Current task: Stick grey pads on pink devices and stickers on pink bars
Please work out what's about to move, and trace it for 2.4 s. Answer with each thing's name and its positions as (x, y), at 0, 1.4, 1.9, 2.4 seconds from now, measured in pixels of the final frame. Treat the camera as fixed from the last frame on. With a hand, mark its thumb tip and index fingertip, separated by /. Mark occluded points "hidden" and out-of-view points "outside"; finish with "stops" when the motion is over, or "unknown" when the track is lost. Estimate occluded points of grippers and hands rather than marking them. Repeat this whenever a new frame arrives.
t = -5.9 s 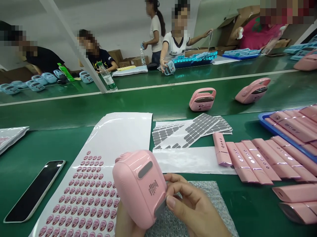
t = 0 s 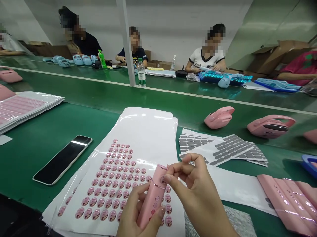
pink bar: hidden (162, 141) (156, 137) (156, 137)
pink bar: hidden hidden (173, 206) (124, 194)

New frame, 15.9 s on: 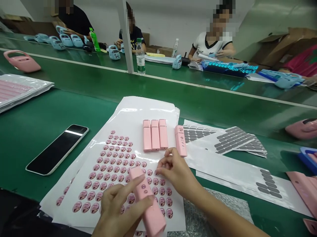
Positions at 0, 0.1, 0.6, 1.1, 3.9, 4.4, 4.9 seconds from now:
pink bar: (147, 201) (147, 200) (149, 199) (149, 198) (141, 135) stops
left hand: (141, 202)/(147, 202) (142, 206)/(156, 203) (152, 204)/(157, 191) (152, 205)/(157, 192) unknown
right hand: (160, 168)/(165, 158) (163, 165)/(171, 157) (154, 167)/(157, 158) (153, 168)/(155, 161) (166, 180)/(165, 167) (153, 172)/(154, 163) (160, 165)/(173, 159)

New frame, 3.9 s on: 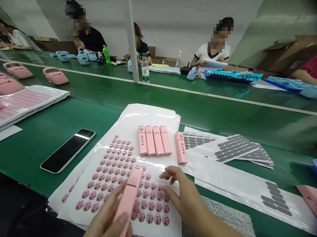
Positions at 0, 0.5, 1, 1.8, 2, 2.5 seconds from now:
pink bar: hidden hidden (139, 206) (145, 212) stops
right hand: (163, 185)/(161, 172) (151, 176)/(152, 168) (154, 168)/(167, 163) (154, 179)/(164, 170) (154, 179)/(163, 171) (154, 181)/(162, 173)

